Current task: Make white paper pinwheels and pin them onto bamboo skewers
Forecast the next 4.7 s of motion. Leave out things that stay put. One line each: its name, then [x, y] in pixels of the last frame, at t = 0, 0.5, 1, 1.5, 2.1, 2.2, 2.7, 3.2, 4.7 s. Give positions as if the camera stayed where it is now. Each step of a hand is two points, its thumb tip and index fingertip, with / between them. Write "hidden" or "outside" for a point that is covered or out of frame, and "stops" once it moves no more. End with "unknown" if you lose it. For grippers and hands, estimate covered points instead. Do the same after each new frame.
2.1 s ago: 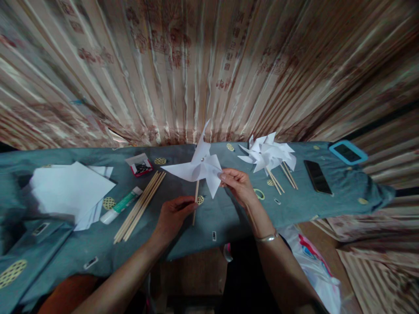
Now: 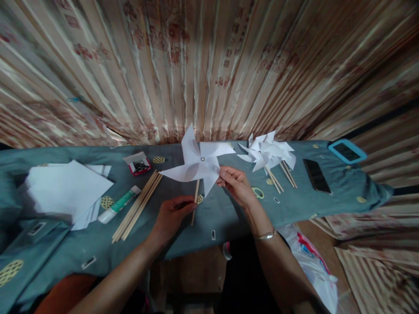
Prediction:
right hand: [220, 172]/[216, 171] [214, 176]/[210, 179] [213, 179]/[207, 182] [227, 164]/[225, 161] [225, 169]/[223, 169] [224, 170]/[223, 171] [216, 176]/[214, 180] [206, 182]/[205, 188] [222, 172]/[222, 170]

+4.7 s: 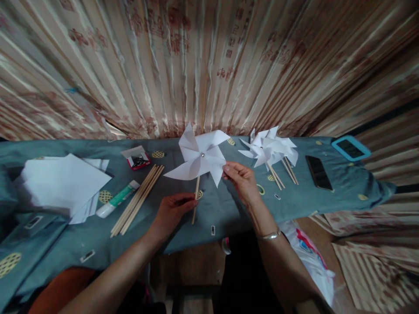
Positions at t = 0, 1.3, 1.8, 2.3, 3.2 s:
white paper pinwheel on a bamboo skewer: [202, 157] [199, 156] [202, 156] [234, 136] [253, 149]
right hand: [223, 167]/[223, 165] [208, 179]/[206, 180] [193, 192]/[196, 191] [227, 169]/[227, 172] [261, 168]/[263, 169]

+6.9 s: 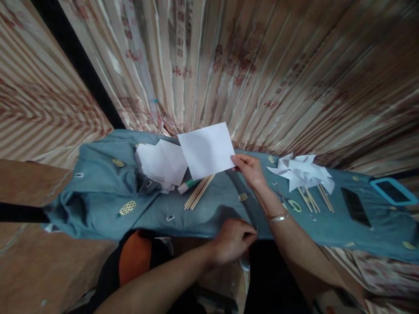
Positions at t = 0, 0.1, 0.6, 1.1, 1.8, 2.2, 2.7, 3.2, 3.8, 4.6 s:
white square sheet of paper: [207, 150] [226, 160] [247, 200] [245, 193] [235, 194] stops
left hand: [255, 235]/[258, 242] [255, 232]/[258, 239] [240, 220]/[246, 211] [237, 200]/[238, 198] [236, 232]/[241, 210] [237, 233]/[240, 211] [237, 237]/[240, 211] [238, 237]/[240, 212] [237, 235]/[238, 210] [224, 239]/[228, 214]
right hand: [230, 157]/[228, 161] [247, 167]/[244, 167] [262, 221]/[256, 213] [255, 196]/[253, 196] [244, 190]/[244, 190] [244, 190]/[244, 189] [245, 191]/[244, 189] [245, 191]/[244, 189] [241, 198]/[248, 182] [262, 202]/[264, 189]

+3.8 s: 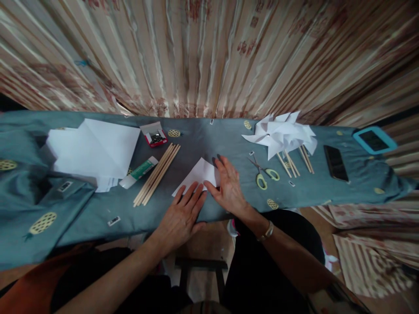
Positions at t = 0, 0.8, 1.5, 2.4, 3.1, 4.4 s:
white square sheet of paper: [200, 177] [203, 178] [203, 178] [202, 176] [205, 180] [207, 198]
left hand: [205, 222]/[206, 194] [191, 228]/[194, 201] [185, 230]/[184, 207] [204, 214]/[201, 193] [202, 213]/[202, 195] [205, 179]/[202, 183]
right hand: [207, 180]/[215, 160] [233, 180]/[236, 165] [237, 179]/[233, 165] [237, 179]/[233, 165] [224, 182]/[225, 171] [263, 177]/[263, 170]

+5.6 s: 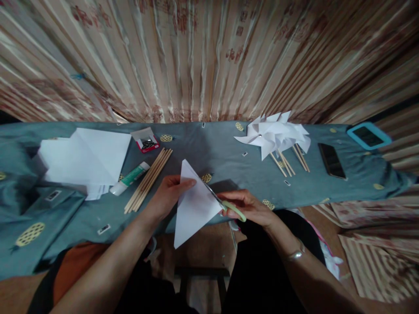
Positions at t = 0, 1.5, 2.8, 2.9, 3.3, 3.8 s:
white square sheet of paper: [194, 203] [196, 210] [202, 223] [202, 223] [202, 226] [204, 225]
left hand: [199, 184]/[198, 189] [204, 188]/[201, 194] [210, 196]/[209, 204] [211, 197]/[209, 205] stops
right hand: [225, 216]/[214, 199] [219, 216]/[208, 203] [216, 214]/[207, 203] [217, 214]/[206, 202] [217, 213]/[207, 203] [222, 205]/[212, 198]

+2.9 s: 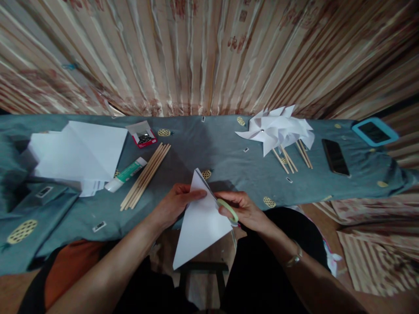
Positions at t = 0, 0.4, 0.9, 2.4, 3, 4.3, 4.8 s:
white square sheet of paper: [200, 222] [201, 224] [203, 224] [196, 177] [199, 178] [203, 178] [208, 177]
green-handled scissors: [218, 201] [219, 201] [220, 197] [267, 171] stops
thin white paper strip: hidden [235, 224] [236, 224] [228, 173] hidden [253, 171] [253, 171]
left hand: [210, 195]/[208, 203] [211, 196]/[208, 204] [212, 196]/[210, 202] [178, 169]/[178, 163] [182, 170]/[181, 163] [201, 187]/[205, 161] [198, 190]/[214, 186]
right hand: [216, 213]/[205, 200] [216, 211]/[205, 200] [221, 204]/[211, 196] [239, 174]/[235, 177] [236, 172]/[232, 166] [216, 178]/[210, 162] [220, 181]/[209, 174]

